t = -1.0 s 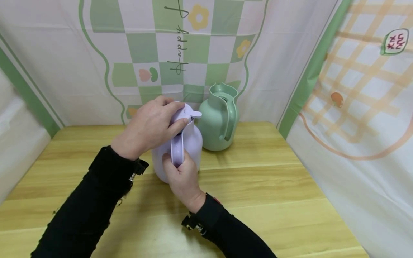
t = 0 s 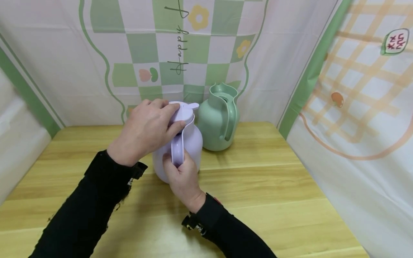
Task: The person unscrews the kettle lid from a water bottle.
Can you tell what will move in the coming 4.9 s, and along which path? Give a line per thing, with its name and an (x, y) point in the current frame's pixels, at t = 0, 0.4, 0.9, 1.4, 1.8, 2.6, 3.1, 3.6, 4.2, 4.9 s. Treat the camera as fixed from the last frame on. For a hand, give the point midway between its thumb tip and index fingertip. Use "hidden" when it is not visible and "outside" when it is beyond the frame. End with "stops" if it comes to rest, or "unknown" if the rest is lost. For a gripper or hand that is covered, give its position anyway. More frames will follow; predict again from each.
left hand: (189, 115) (185, 117) (178, 120) (185, 117) (190, 115) (198, 111) (197, 113) (197, 112) (193, 112) (189, 114)

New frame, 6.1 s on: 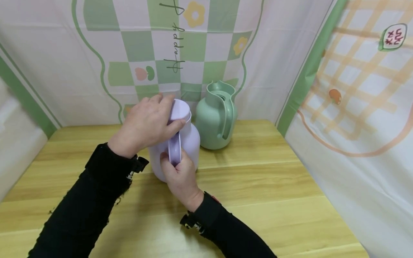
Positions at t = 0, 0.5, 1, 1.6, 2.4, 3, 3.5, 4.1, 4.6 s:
purple thermos kettle: (175, 145) (175, 145) (175, 144) (175, 143) (173, 142) (173, 142) (173, 143) (164, 138) (155, 133)
purple kettle lid with grey underside: (177, 110) (177, 109) (177, 108) (174, 101) (147, 97) (133, 113) (124, 128) (118, 134) (110, 138)
left hand: (187, 110) (185, 111) (185, 110) (182, 95) (151, 89) (136, 104) (127, 121) (120, 130) (113, 135)
right hand: (174, 157) (175, 157) (173, 156) (176, 159) (173, 157) (172, 156) (172, 156) (163, 150) (153, 145)

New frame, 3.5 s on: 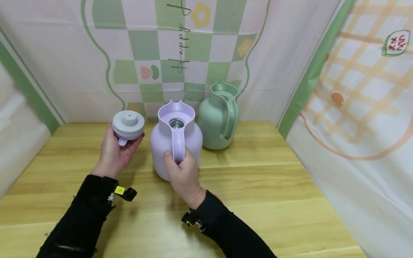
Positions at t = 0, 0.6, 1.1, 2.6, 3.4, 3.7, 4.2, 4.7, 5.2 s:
purple thermos kettle: (177, 141) (169, 136) (159, 132) (148, 120) stops
purple kettle lid with grey underside: (128, 125) (122, 132) (114, 135) (113, 142) (117, 139) (119, 138) stops
left hand: (132, 119) (124, 127) (117, 132) (118, 140) (123, 138) (125, 139) (127, 142) (123, 146) (123, 147)
right hand: (176, 155) (167, 148) (157, 143) (147, 127) stops

